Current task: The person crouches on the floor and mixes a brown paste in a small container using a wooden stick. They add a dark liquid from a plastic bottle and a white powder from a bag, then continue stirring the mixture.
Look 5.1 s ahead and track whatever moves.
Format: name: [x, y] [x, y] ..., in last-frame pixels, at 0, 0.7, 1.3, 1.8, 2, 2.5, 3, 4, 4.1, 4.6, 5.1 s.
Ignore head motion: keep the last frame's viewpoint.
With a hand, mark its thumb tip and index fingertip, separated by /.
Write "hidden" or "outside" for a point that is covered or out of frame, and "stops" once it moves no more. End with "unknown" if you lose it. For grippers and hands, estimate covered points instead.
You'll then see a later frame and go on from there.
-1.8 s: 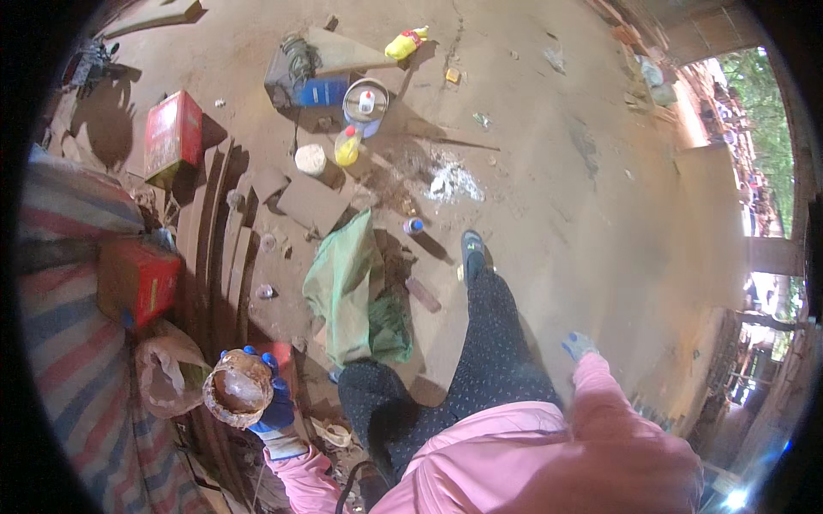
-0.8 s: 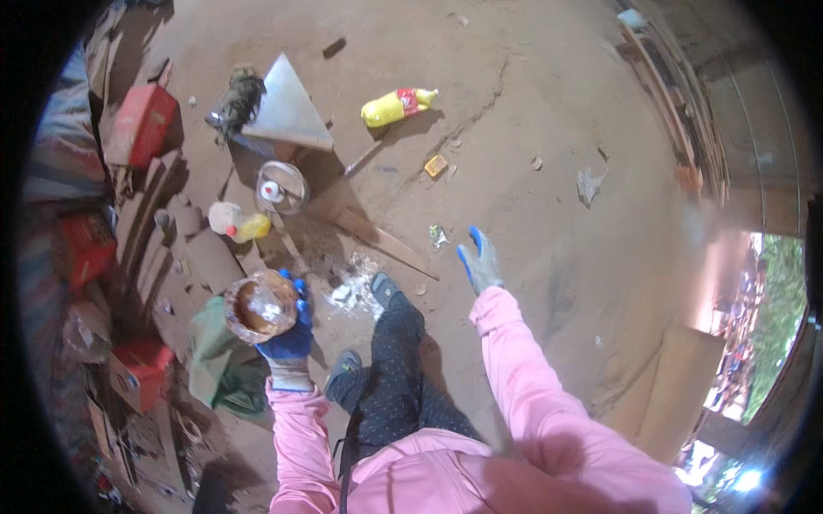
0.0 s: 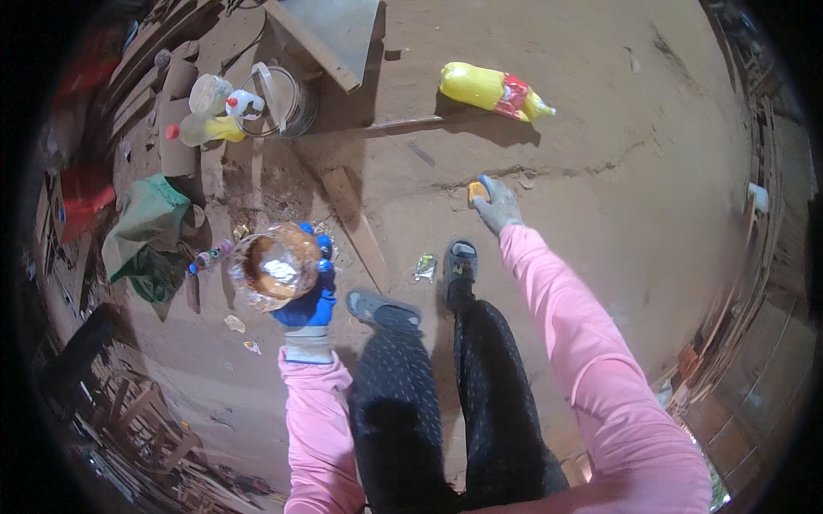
small round paste container: [275, 266] [327, 213] [335, 191] [339, 196] [339, 194] [344, 189] [347, 189] stops
long flat wooden stick: [409, 123] [420, 140] [329, 218] [308, 229] [318, 217] [315, 223] [321, 223] [313, 227] [316, 234] [312, 232] [319, 220]
left hand: [252, 271]/[285, 229] [315, 219]/[326, 193] [303, 202]/[328, 177] [306, 205]/[330, 181] [307, 203]/[332, 179] [309, 198]/[337, 173] [311, 196]/[340, 172] [310, 200]/[339, 174] [311, 199]/[340, 174] [313, 197]/[342, 173] [314, 197]/[346, 173]
right hand: [475, 199]/[484, 177] [452, 138]/[449, 130] [394, 179]/[368, 174] [346, 195]/[344, 190] [369, 187]/[366, 179] [364, 194]/[357, 183] [372, 191]/[368, 179] [364, 178]/[354, 180] [364, 179]/[353, 181] [363, 179]/[354, 176] [373, 195]/[368, 187]

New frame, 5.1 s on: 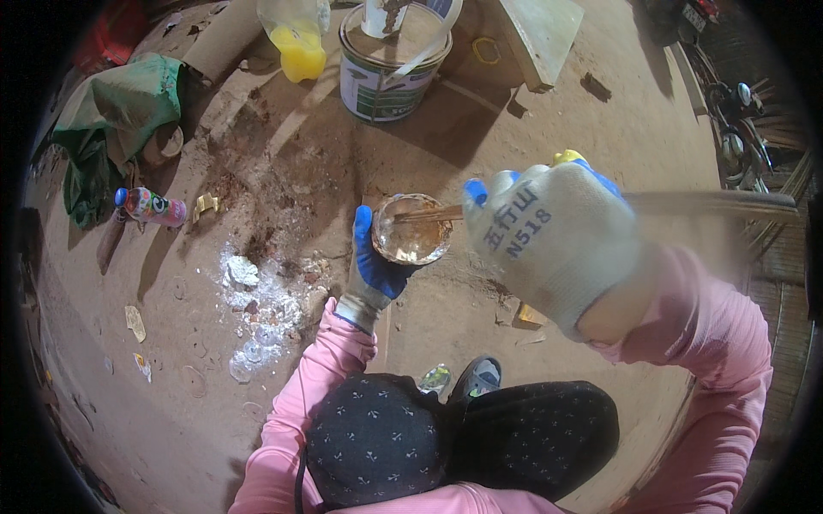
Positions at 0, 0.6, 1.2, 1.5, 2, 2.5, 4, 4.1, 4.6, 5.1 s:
long flat wooden stick: [458, 212] [557, 204] [563, 209] [571, 216] [576, 284] [582, 268] [586, 279] [583, 281] [586, 277] [575, 295]
right hand: [517, 237]/[513, 219] [624, 190]/[606, 162] [764, 250]/[697, 144] [515, 240]/[500, 196] [479, 278]/[462, 252] [481, 270]/[465, 247] [476, 246]/[466, 226] [466, 254]/[455, 232] [474, 263]/[457, 238] [475, 272]/[454, 250]

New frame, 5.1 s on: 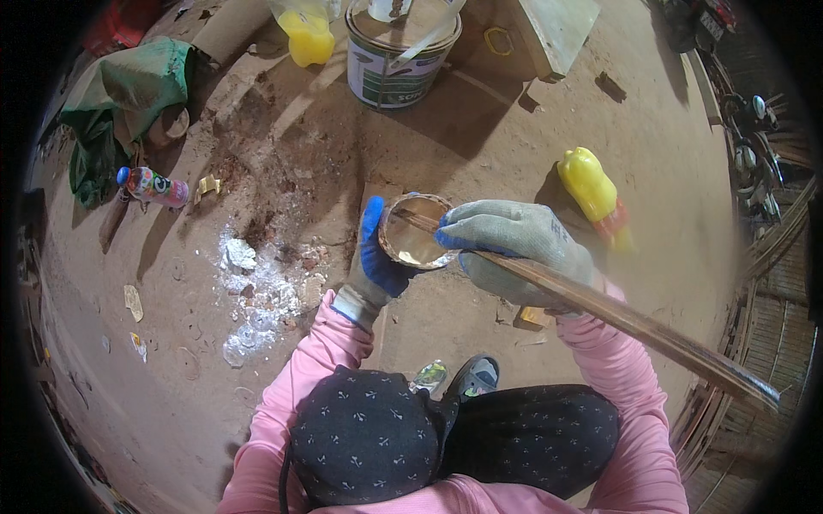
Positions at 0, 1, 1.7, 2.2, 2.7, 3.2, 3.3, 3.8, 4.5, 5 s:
long flat wooden stick: [579, 296] [596, 266] [600, 280] [591, 272] [588, 277] [585, 296] [589, 286] [595, 253] [598, 238] [599, 239]
right hand: [473, 265]/[451, 239] [488, 257]/[474, 234] [484, 246]/[469, 221] [491, 241]/[479, 217] [486, 252]/[468, 226] [489, 258]/[469, 238] [481, 265]/[463, 245] [481, 247]/[468, 222] stops

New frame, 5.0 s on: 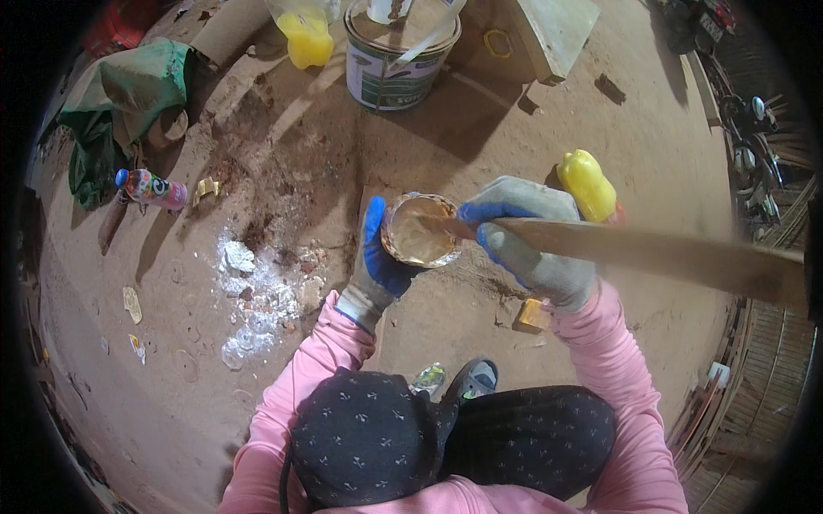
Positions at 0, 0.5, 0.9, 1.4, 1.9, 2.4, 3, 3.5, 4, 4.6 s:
long flat wooden stick: [598, 244] [603, 234] [603, 230] [605, 225] [600, 223] [605, 232] [605, 235] [607, 206] [609, 204] [597, 261]
right hand: [477, 248]/[465, 226] [479, 239]/[470, 224] [479, 239]/[469, 223] [476, 241]/[466, 229] [477, 238]/[466, 217] [481, 227]/[468, 214] [483, 237]/[477, 223] [491, 229]/[476, 214] [487, 220]/[477, 208] [477, 235]/[466, 214]

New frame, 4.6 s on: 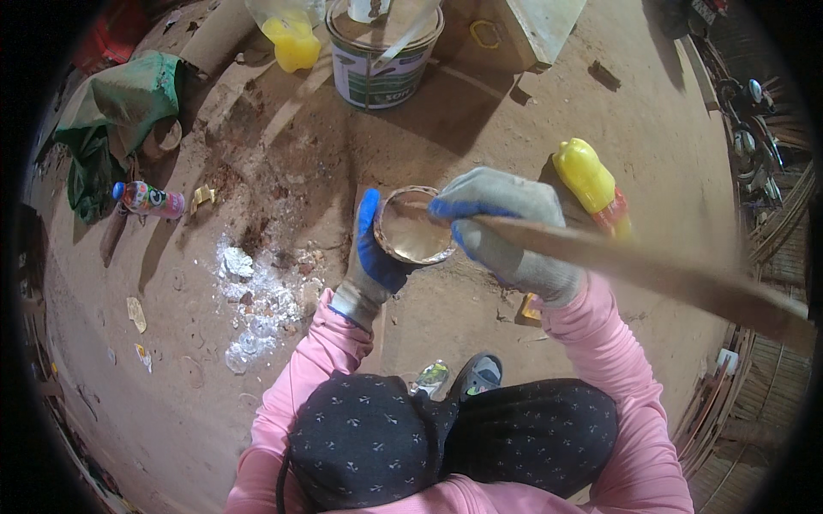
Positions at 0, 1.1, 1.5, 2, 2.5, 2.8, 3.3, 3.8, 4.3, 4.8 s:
long flat wooden stick: [592, 251] [591, 197] [592, 238] [590, 245] [595, 230] [589, 221] [590, 224] [588, 227] [588, 219] [587, 211]

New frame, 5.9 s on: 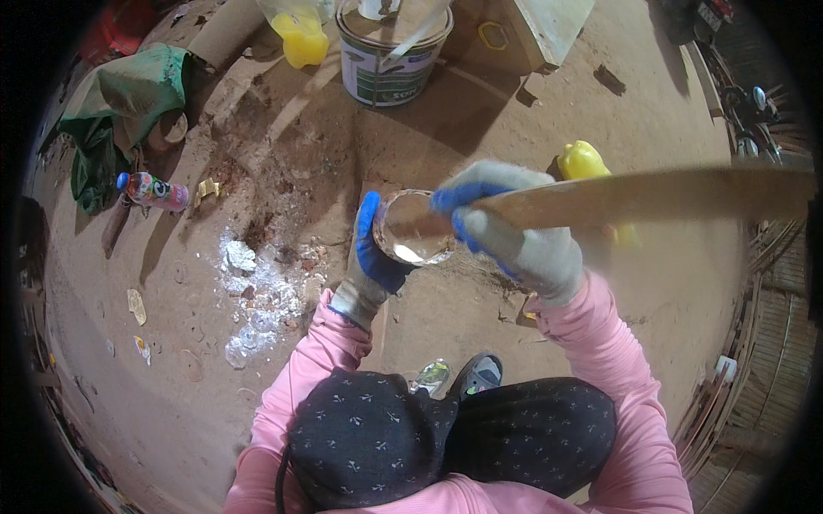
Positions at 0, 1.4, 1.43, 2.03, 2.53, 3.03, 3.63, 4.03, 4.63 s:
small round paste container: [414, 227] [415, 227] [415, 227] [406, 218] [406, 214] [408, 213] [401, 207] [395, 209] [364, 211]
long flat wooden stick: [589, 200] [597, 220] [599, 211] [588, 208] [586, 237] [573, 252] [579, 251] [576, 244] [590, 211]
left hand: [365, 196]/[422, 194] [365, 199]/[421, 197] [364, 199]/[421, 197] [354, 194]/[408, 189] [352, 192]/[401, 183] [353, 190]/[405, 181] [345, 186]/[397, 177] [341, 187]/[400, 182] [314, 200]/[358, 183]
right hand: [465, 223]/[451, 205] [465, 230]/[455, 212] [467, 226]/[457, 209] [552, 198]/[535, 186] [571, 246]/[561, 220] [577, 306]/[568, 257] [610, 304]/[602, 269] [584, 261]/[571, 240] [618, 218]/[602, 198]

